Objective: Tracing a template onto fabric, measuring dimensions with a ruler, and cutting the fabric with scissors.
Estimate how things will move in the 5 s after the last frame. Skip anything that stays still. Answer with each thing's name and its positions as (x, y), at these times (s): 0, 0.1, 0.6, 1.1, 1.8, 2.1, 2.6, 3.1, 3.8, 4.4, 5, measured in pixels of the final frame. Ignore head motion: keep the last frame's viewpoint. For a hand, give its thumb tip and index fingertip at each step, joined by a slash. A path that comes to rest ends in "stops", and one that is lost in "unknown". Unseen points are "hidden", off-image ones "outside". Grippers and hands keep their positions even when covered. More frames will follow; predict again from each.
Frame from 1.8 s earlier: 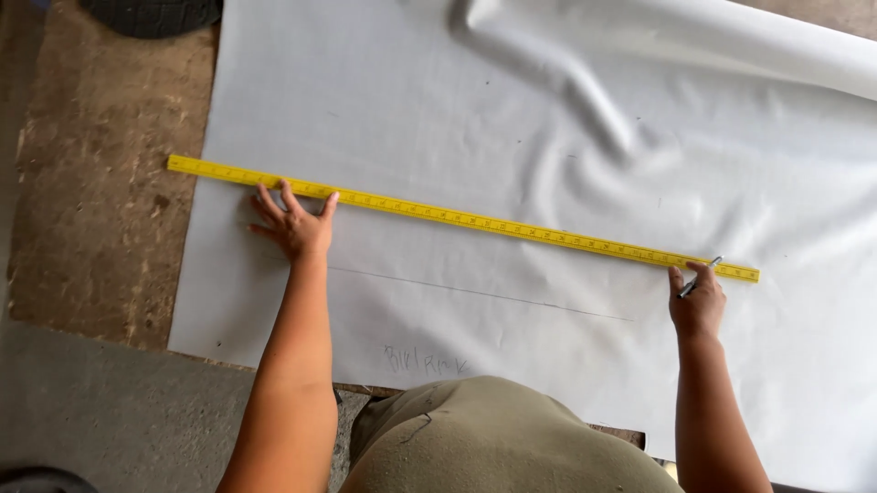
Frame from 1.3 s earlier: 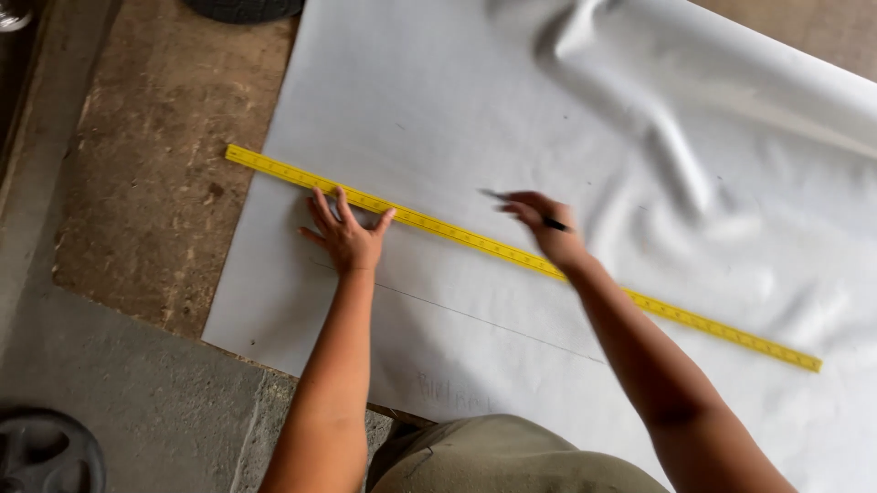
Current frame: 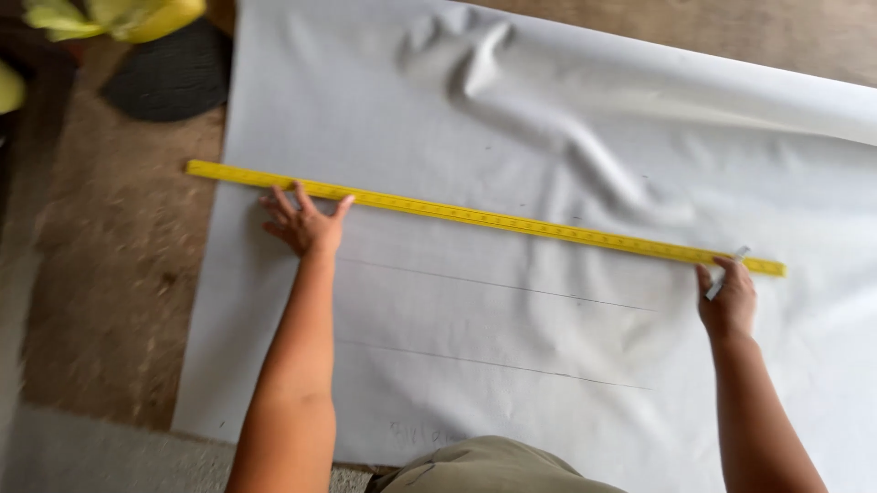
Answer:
long yellow ruler: (485, 219) (474, 215) (470, 208) (470, 208) (490, 224) (542, 288) (594, 454) (683, 418) (686, 434) (688, 408) (688, 408)
black and white pen: (726, 274) (725, 271) (694, 227) (380, 176) (611, 255) (622, 310) outside outside outside (767, 393) (716, 265)
left hand: (351, 198)/(294, 182) (351, 193)/(295, 181) (359, 203)/(302, 184) (360, 202)/(305, 182) (371, 200)/(308, 188) (419, 228)/(362, 202) (544, 326)/(535, 272) (675, 394)/(685, 332) (674, 400)/(687, 333) (674, 399)/(691, 333) (684, 394)/(696, 330)
right hand: (699, 264)/(716, 257) (701, 261)/(715, 255) (688, 204)/(689, 200) (364, 170)/(368, 182) (597, 267)/(609, 255) (617, 338)/(627, 314) outside outside outside (796, 402)/(798, 386) (746, 268)/(726, 258)

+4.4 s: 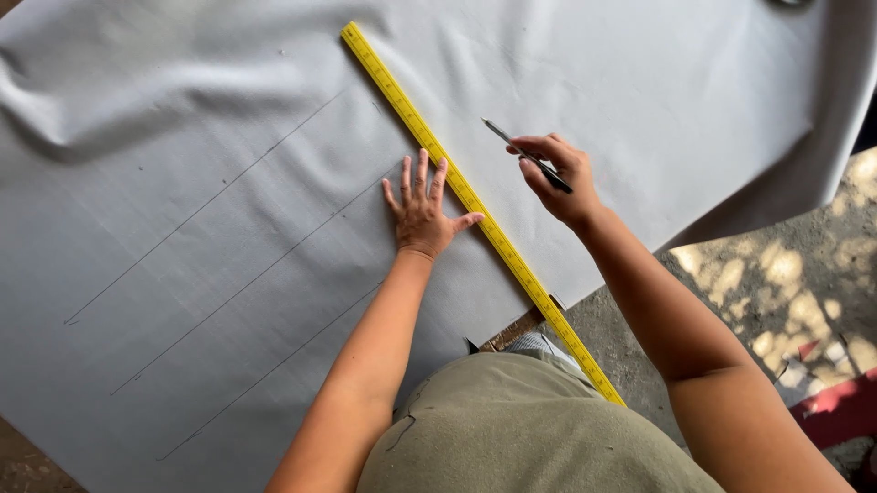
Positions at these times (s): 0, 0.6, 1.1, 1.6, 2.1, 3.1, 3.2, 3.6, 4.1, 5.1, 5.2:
long yellow ruler: (484, 220) (484, 220) (484, 220) (634, 189) outside (702, 2) (702, 2) outside (451, 212) (482, 220) (475, 203)
black and white pen: (528, 156) (420, 73) (648, 386) (701, 254) (658, 25) (615, 60) stops
left hand: (485, 221)/(445, 159) (486, 211)/(444, 154) (489, 216)/(444, 159) (538, 327)/(528, 277) (541, 301)/(524, 270) (544, 300)/(530, 275) (543, 300)/(530, 279) (510, 294)/(507, 282) (484, 239)/(448, 198) (501, 234)/(451, 173) (499, 233)/(449, 171)
right hand: (521, 160)/(513, 143) (409, 70)/(399, 71) (624, 368)/(616, 351) (668, 264)/(682, 273) (668, 49)/(655, 39) outside outside (735, 66)/(752, 62) (590, 361)/(595, 339) (631, 188)/(641, 174) (624, 142)/(642, 127)

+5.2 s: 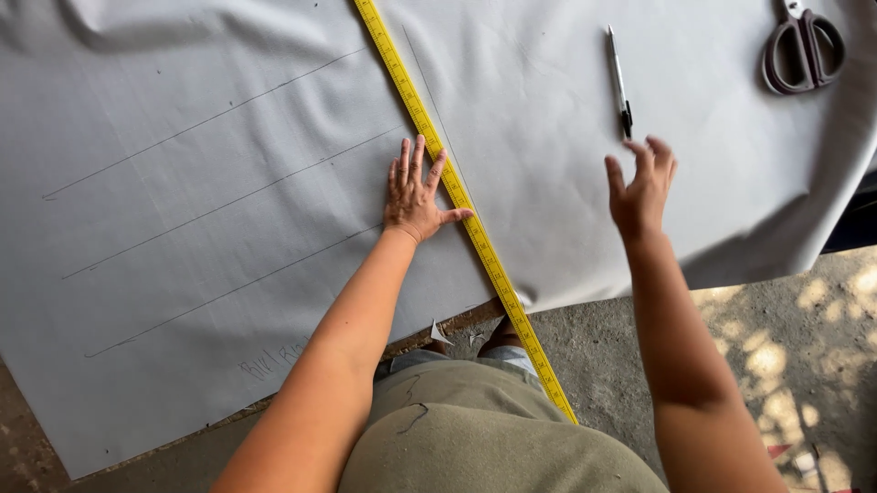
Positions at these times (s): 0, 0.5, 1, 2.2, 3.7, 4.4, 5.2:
long yellow ruler: (463, 205) (463, 205) (463, 205) (560, 153) (700, 107) stops
black and white pen: (619, 84) (591, 80) (435, 33) (648, 321) (661, 59) stops
large dark-handled scissors: (799, 27) (799, 27) (799, 27) (799, 27) (695, 237) (524, 344) (507, 284)
left hand: (474, 217)/(441, 147) (476, 212)/(447, 146) (479, 213)/(437, 144) (495, 309)/(497, 270) (500, 304)/(490, 268) (499, 294)/(499, 279) (499, 297)/(492, 299)
right hand: (608, 156)/(627, 145) (596, 99)/(583, 77) (428, 21)/(416, 24) (601, 339)/(614, 343) (664, 243)/(669, 256) (518, 339)/(522, 353) (494, 283)/(502, 288)

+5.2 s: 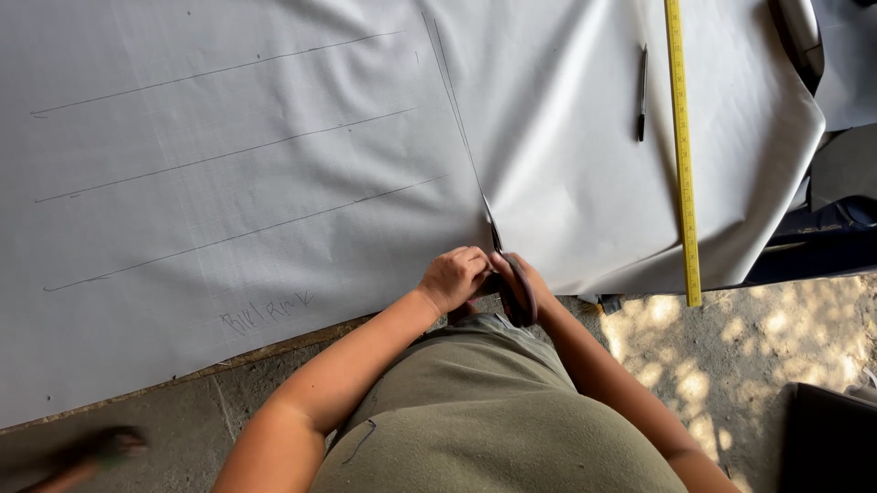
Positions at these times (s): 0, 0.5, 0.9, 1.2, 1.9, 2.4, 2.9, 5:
large dark-handled scissors: (502, 255) (485, 195) (462, 132) (438, 63) (511, 141) (499, 150) (458, 167) (89, 294)
left hand: (488, 272)/(481, 274) (485, 275)/(479, 275) (477, 278)/(475, 279) (466, 282)/(466, 281) (491, 196)/(470, 210) (475, 206)/(480, 212) (478, 209)/(481, 212) unknown
right hand: (488, 254)/(491, 265) (468, 191)/(480, 216) (443, 124)/(463, 154) (415, 55)/(439, 90) (511, 168)/(522, 168) (507, 177)/(511, 171) (464, 188)/(466, 181) (126, 293)/(158, 270)

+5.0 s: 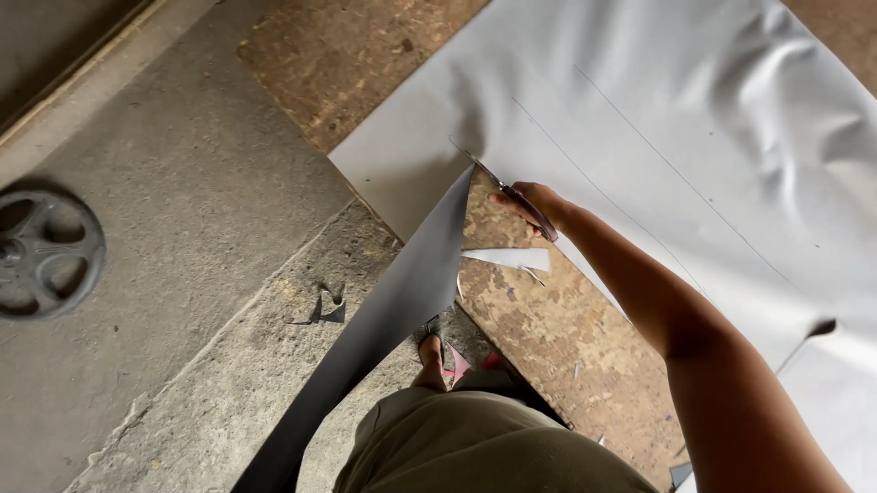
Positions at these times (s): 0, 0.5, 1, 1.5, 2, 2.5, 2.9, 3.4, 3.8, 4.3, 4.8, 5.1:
large dark-handled scissors: (507, 190) (427, 119) (407, 284) (529, 445) outside outside outside outside outside outside outside outside
grey fabric strip with black reverse: hidden hidden (259, 334) (453, 358) outside outside outside outside outside outside outside outside
right hand: (490, 199)/(505, 204) (404, 121)/(422, 135) (396, 333)/(384, 288) (504, 442)/(531, 416) outside outside outside outside outside outside outside outside

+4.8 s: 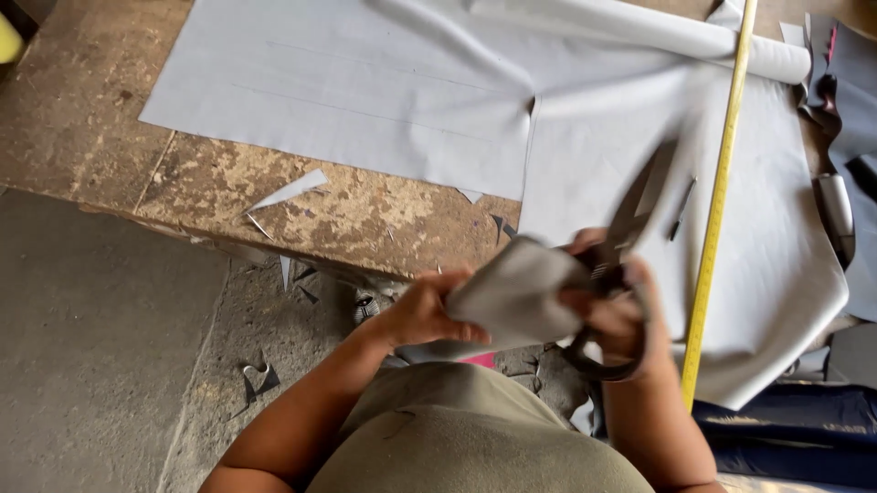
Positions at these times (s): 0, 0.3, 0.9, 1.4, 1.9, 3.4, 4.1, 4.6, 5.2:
large dark-handled scissors: (617, 260) (672, 158) (377, 83) (421, 155) (470, 173) (518, 211) (507, 201) (499, 199) (487, 193)
grey fabric strip with black reverse: (510, 294) (380, 164) outside outside (323, 22) (360, 23) stops
left hand: (495, 338)/(488, 304) (361, 191)/(381, 190) outside (383, 132)/(373, 109) (417, 140)/(410, 110) (466, 171)/(448, 130) (462, 174)/(454, 142) stops
right hand: (557, 291)/(571, 253) (614, 204)/(635, 156) (375, 91)/(374, 64) (424, 161)/(419, 142) (469, 178)/(469, 160) (502, 206)/(510, 224) (492, 193)/(497, 216) (485, 193)/(490, 215) (469, 186)/(480, 208)

